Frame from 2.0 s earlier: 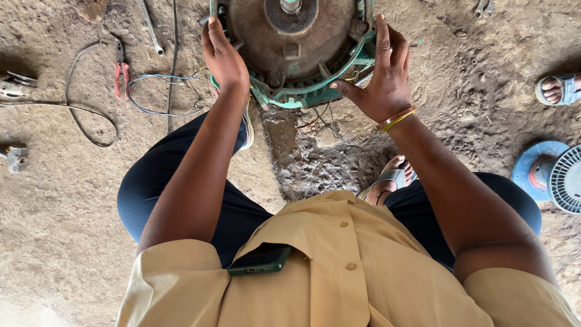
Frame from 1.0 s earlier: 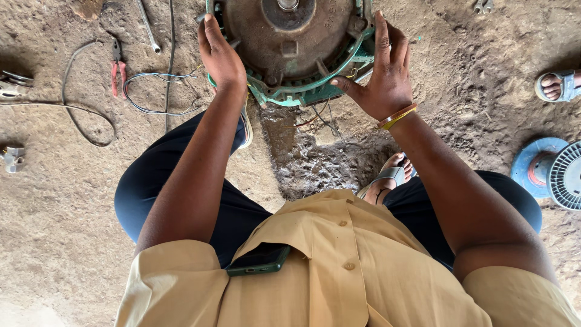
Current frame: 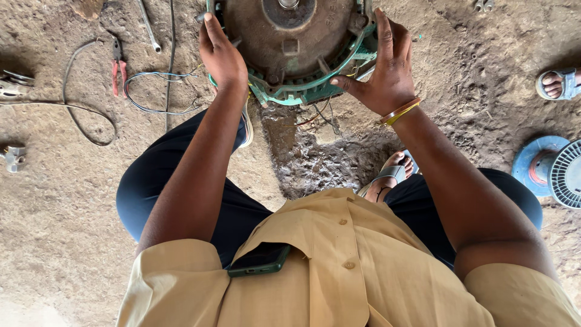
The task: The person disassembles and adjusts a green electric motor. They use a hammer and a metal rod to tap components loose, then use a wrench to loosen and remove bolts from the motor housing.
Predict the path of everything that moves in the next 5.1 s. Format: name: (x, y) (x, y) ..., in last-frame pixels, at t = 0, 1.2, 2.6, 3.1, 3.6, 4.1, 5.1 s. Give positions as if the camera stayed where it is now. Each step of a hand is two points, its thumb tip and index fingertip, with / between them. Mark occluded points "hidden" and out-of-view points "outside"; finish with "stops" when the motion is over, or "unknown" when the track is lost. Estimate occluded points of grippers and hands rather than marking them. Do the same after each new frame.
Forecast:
green electric motor: (290, 34) (289, 31) outside outside outside (281, 51) (281, 51)
steel ring wrench: hidden hidden hidden hidden hidden (305, 87) (310, 76)
right hand: (331, 87)/(382, 17) (330, 83)/(384, 15) (337, 88)/(391, 6) (337, 92)/(391, 11) (338, 85)/(388, 12) (318, 121)/(313, 116) (350, 83)/(355, 78)

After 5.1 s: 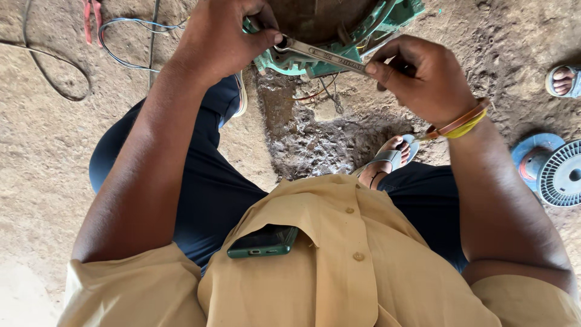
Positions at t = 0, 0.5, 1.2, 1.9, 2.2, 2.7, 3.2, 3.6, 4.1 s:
green electric motor: (327, 25) (327, 25) (327, 25) (308, 26) (303, 28) (299, 24) (308, 12) outside (287, 1)
steel ring wrench: (330, 58) (333, 67) (328, 65) (353, 71) (346, 65) (347, 71) (349, 69) (354, 65) (353, 59)
left hand: (276, 38)/(269, 30) (285, 39)/(274, 34) (284, 36)/(273, 32) (356, 86)/(333, 30) (368, 86)/(331, 26) (369, 94)/(336, 32) (370, 95)/(338, 33) (364, 56)/(360, 13) (373, 76)/outside
right hand: (374, 73)/(378, 67) (369, 90)/(371, 80) (364, 74)/(378, 75) (458, 39)/(427, 35) (458, 42)/(431, 30) (468, 57)/(440, 36) (474, 60)/(444, 35) (456, 39)/(429, 25) (354, 162)/(356, 124)

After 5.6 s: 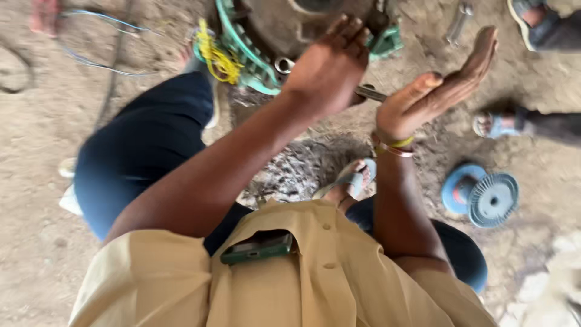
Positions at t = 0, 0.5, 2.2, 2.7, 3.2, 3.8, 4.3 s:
green electric motor: (300, 29) (298, 15) hidden (326, 39) (320, 45) (307, 56) (307, 56)
steel ring wrench: (356, 89) (354, 91) (373, 96) hidden hidden (340, 18) (370, 70)
right hand: (439, 77)/(494, 62) (446, 119)/(479, 92) (523, 93)/(513, 45) unknown

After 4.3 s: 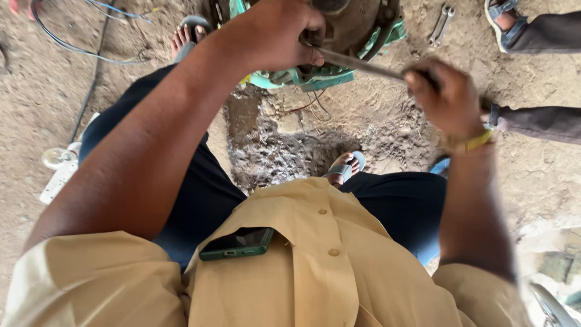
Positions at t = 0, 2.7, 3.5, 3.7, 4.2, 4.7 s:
steel ring wrench: (365, 66) (360, 91) (340, 99) (359, 53) (329, 31) (359, 25)
left hand: (318, 60)/(312, 44) (322, 55)/(319, 47) (303, 52)/(297, 43) (306, 55)/(296, 44) (320, 49)/(311, 39) (333, 50)/(323, 35)
right hand: (403, 78)/(401, 75) (407, 111)/(408, 110) (370, 140)/(374, 131) (412, 52)/(410, 59) unknown

